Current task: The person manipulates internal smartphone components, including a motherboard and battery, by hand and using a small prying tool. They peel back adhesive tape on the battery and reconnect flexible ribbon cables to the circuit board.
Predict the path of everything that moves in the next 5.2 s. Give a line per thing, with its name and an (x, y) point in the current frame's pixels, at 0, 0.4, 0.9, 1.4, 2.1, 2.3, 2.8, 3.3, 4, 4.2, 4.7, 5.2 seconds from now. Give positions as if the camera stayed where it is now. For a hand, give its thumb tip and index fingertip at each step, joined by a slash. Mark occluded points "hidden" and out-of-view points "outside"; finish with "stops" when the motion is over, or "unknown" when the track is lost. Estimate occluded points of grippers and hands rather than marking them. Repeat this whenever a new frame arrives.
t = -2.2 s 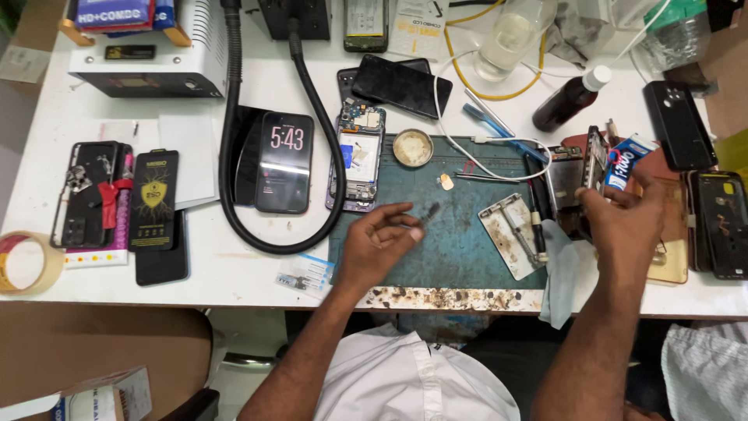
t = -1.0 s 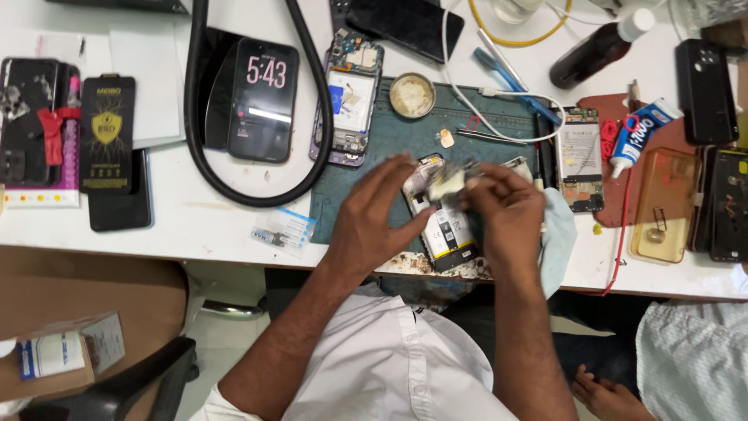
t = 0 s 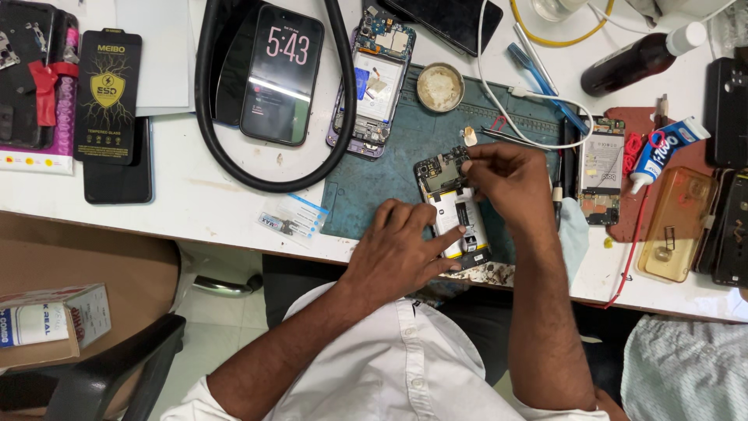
opened smartphone with exposed battery: (456, 213) (453, 214) (453, 213) (454, 214) (452, 214) (452, 213) (453, 213) (453, 208) (471, 221) (503, 170) (518, 68) (519, 64)
small phone motherboard: (443, 172) (441, 174) (442, 173) (443, 174) (440, 174) (440, 173) (442, 174) (443, 173) (444, 183) (475, 137) (462, 56) (462, 57)
left hand: (453, 271)/(462, 233) (452, 271)/(461, 234) (453, 271)/(460, 234) (453, 272)/(458, 236) (455, 270)/(458, 233) (454, 269)/(457, 231) (453, 268)/(455, 226) (422, 224)/(420, 194) (464, 195)/(462, 127) (495, 167)/(513, 92) (485, 85)/(486, 30) (480, 77)/(493, 19)
right hand: (466, 167)/(467, 155) (466, 159)/(464, 155) (469, 161)/(467, 157) (469, 163)/(467, 160) (468, 167)/(468, 160) (465, 165)/(469, 157) (468, 164)/(473, 160) (438, 241)/(489, 183) (469, 262)/(503, 185) (504, 214)/(538, 131) (532, 83)/(576, 13) (538, 76)/(575, 24)

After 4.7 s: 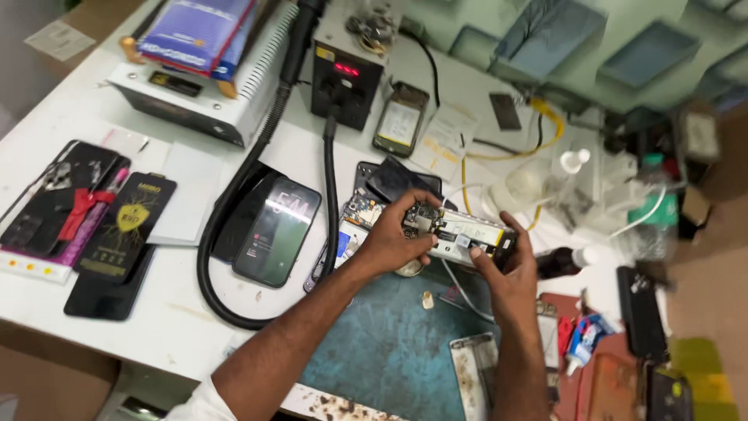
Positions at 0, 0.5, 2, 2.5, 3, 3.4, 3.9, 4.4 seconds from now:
opened smartphone with exposed battery: (459, 234) (460, 231) (459, 235) (459, 251) stops
left hand: (437, 241)/(439, 206) (433, 234)/(443, 201) (429, 232)/(441, 201) (435, 245)/(452, 217) stops
right hand: (469, 245)/(496, 208) (474, 242)/(497, 214) (471, 244)/(494, 220) (477, 241)/(485, 237) (482, 235)/(487, 240) stops

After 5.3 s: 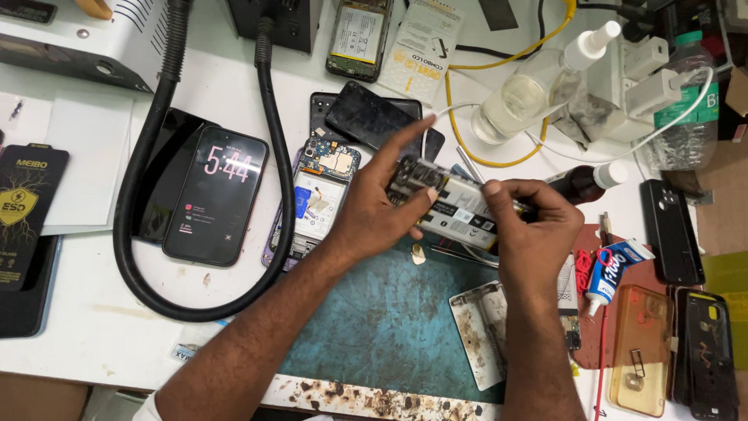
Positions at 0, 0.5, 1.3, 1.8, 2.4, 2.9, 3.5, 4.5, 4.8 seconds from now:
opened smartphone with exposed battery: (453, 205) (427, 171) (434, 184) (438, 189) (452, 177) (452, 179) stops
small phone motherboard: (416, 181) (411, 121) (447, 144) hidden hidden hidden hidden hidden hidden
left hand: (430, 198)/(427, 121) (442, 192)/(452, 186) (434, 207)/(445, 186) (427, 192)/(449, 152) (458, 232)/(458, 143) (456, 233)/(455, 145) stops
right hand: (493, 185)/(496, 190) (471, 191)/(479, 171) (451, 209)/(459, 164) (448, 209)/(463, 163) (465, 207)/(476, 179) (465, 208)/(477, 182) (464, 208)/(476, 182) (462, 212)/(472, 190) (462, 210)/(472, 188)

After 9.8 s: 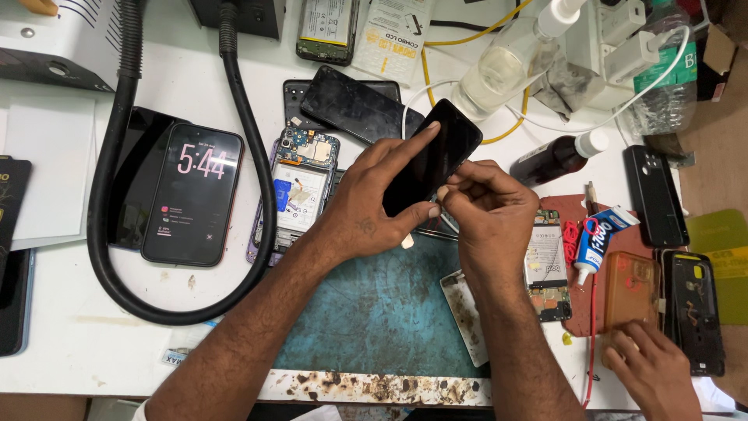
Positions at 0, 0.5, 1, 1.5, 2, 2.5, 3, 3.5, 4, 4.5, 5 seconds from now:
opened smartphone with exposed battery: (430, 163) (430, 155) (452, 184) (481, 193) (603, 205) (521, 196) (503, 242) (503, 188) (480, 184) (447, 186) (434, 193)
small phone motherboard: hidden hidden hidden hidden (633, 163) (529, 158) hidden hidden hidden hidden (444, 149)
left hand: (436, 216)/(434, 124) (441, 211)/(431, 118) (424, 193)/(432, 149) (393, 144)/(393, 117) (286, 120)/(346, 141) (440, 227)/(432, 223) (434, 215)/(431, 208) (417, 168)/(431, 173) (415, 172)/(402, 194) (409, 170)/(411, 146) (371, 134)/(451, 177)
right hand: (445, 190)/(451, 168) (448, 186)/(453, 162) (469, 168)/(464, 147) (503, 177)/(482, 144) (647, 184)/(587, 149) (525, 161)/(494, 167) (492, 162)/(466, 176) (481, 156)/(464, 147) (483, 164)/(472, 152) (465, 183)/(460, 152) (497, 173)/(478, 162)

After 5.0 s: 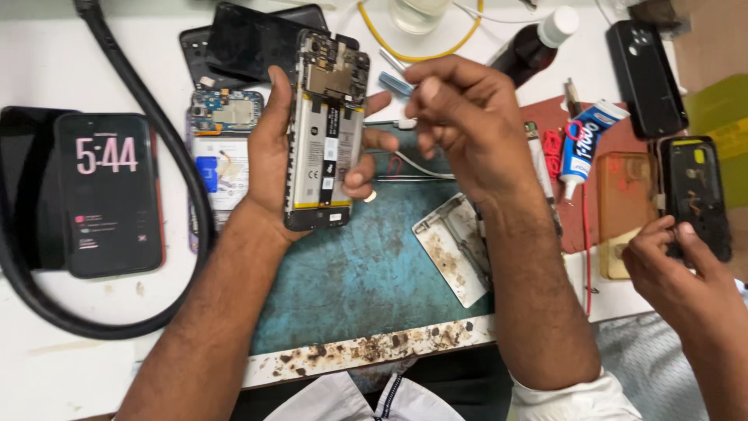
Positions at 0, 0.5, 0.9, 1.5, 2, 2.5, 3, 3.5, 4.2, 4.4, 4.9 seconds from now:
opened smartphone with exposed battery: (326, 132) (295, 154) (262, 155) (294, 175) (591, 230) (598, 267) (547, 300) (547, 300) (547, 300) hidden hidden
small phone motherboard: (332, 68) (304, 87) (239, 85) (267, 116) (607, 196) (603, 238) (554, 260) hidden hidden hidden hidden
left hand: (265, 72)/(384, 106) (258, 84)/(394, 128) (225, 85)/(349, 72) (252, 113)/(346, 81) (283, 116)/(360, 98) (303, 126)/(356, 121) (354, 187)/(359, 135) (381, 295)/(350, 164) (450, 289)/(408, 164) (436, 297)/(377, 169) (423, 285)/(413, 209)
right hand: (432, 87)/(411, 78) (450, 79)/(472, 132) (394, 120)/(409, 119) (317, 212)/(340, 113) (552, 248)/(613, 217) (547, 236)/(573, 217) (337, 177)/(346, 158) (405, 181)/(360, 58) (402, 183)/(411, 63) (340, 213)/(343, 140) (316, 229)/(340, 225)

